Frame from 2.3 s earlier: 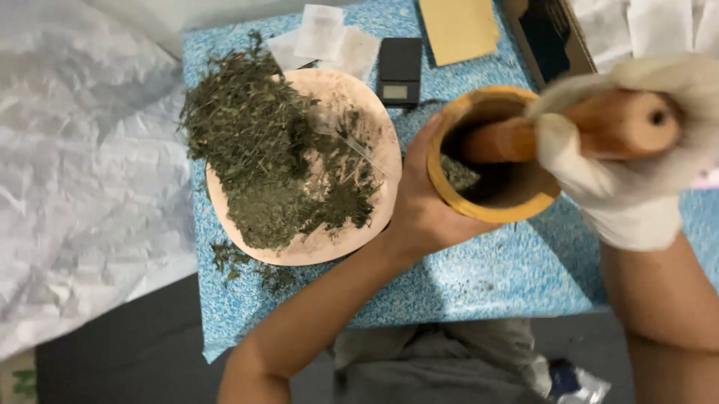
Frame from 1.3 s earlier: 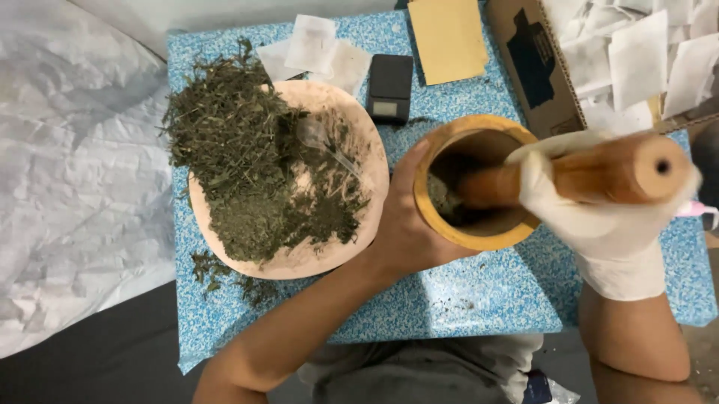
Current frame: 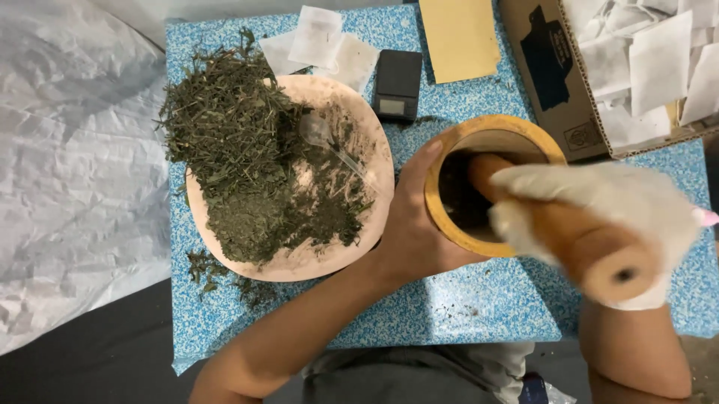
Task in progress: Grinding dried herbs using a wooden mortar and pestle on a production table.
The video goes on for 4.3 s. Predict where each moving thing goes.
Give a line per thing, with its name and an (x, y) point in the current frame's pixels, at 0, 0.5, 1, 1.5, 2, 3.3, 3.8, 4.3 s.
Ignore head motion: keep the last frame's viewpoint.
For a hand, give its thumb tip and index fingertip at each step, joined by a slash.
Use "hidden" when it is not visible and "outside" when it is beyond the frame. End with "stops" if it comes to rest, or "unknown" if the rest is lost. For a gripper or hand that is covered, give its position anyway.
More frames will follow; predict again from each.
yellow wooden mortar: (494, 186) (493, 183) (498, 184) (492, 188) (491, 180) (493, 188) (496, 183) (483, 207)
brown wooden pestle: (550, 224) (600, 172) (584, 172) (536, 127) (452, 224) (578, 211) (540, 226) (439, 156)
left hand: (506, 250)/(444, 142) (503, 243)/(444, 147) (518, 240)/(463, 136) (505, 241)/(439, 144) (446, 168)/(474, 145) (502, 241)/(436, 145) (504, 250)/(438, 136) (509, 253)/(455, 151)
right hand: (525, 236)/(507, 208) (533, 159)/(523, 165) (520, 200)/(525, 170) (479, 118)/(481, 146) (422, 224)/(460, 194) (647, 184)/(648, 182) (572, 273)/(580, 253) (388, 132)/(411, 138)

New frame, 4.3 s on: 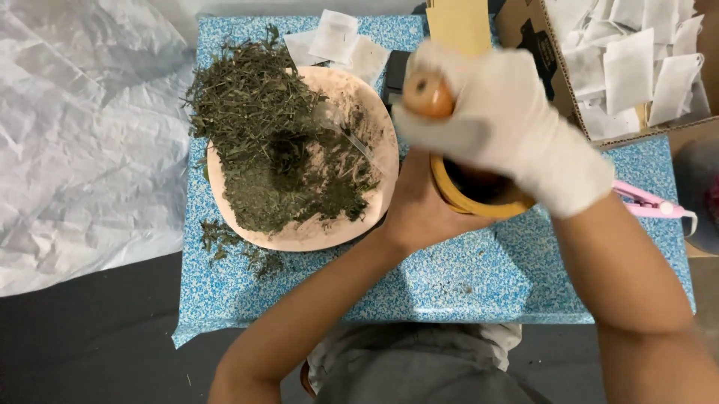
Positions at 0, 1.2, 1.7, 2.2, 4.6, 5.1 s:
yellow wooden mortar: (483, 177) (480, 196) (502, 159) (499, 156) (369, 130) (253, 140)
brown wooden pestle: (447, 126) (431, 146) (535, 103) (551, 202) (592, 98) (407, 96)
left hand: (505, 217)/(460, 130) (451, 167)/(484, 142) (511, 211)/(449, 122) (510, 213)/(450, 120) (421, 188)/(303, 85) (328, 177)/(128, 149)
right hand: (405, 104)/(425, 109) (404, 132)/(440, 134) (543, 35)/(535, 52) (575, 241)/(565, 221) (614, 105)/(626, 81) (425, 59)/(422, 68)

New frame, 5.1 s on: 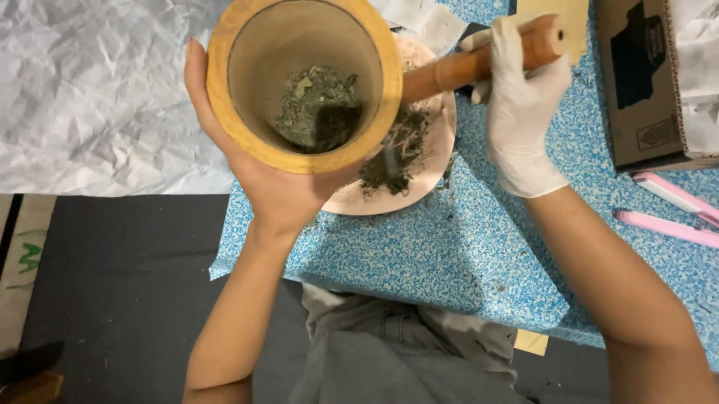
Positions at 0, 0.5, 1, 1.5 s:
yellow wooden mortar: (306, 81) (337, 52) (365, 51) (376, 45)
brown wooden pestle: (472, 65) (507, 87) (515, 85) (592, 127)
left hand: (373, 136)/(190, 64) (397, 113)/(228, 7) (416, 98)/(312, 1) (384, 88)/(462, 65)
right hand: (501, 24)/(494, 36) (549, 53)/(541, 61) (580, 53)/(561, 61) (675, 109)/(644, 112)

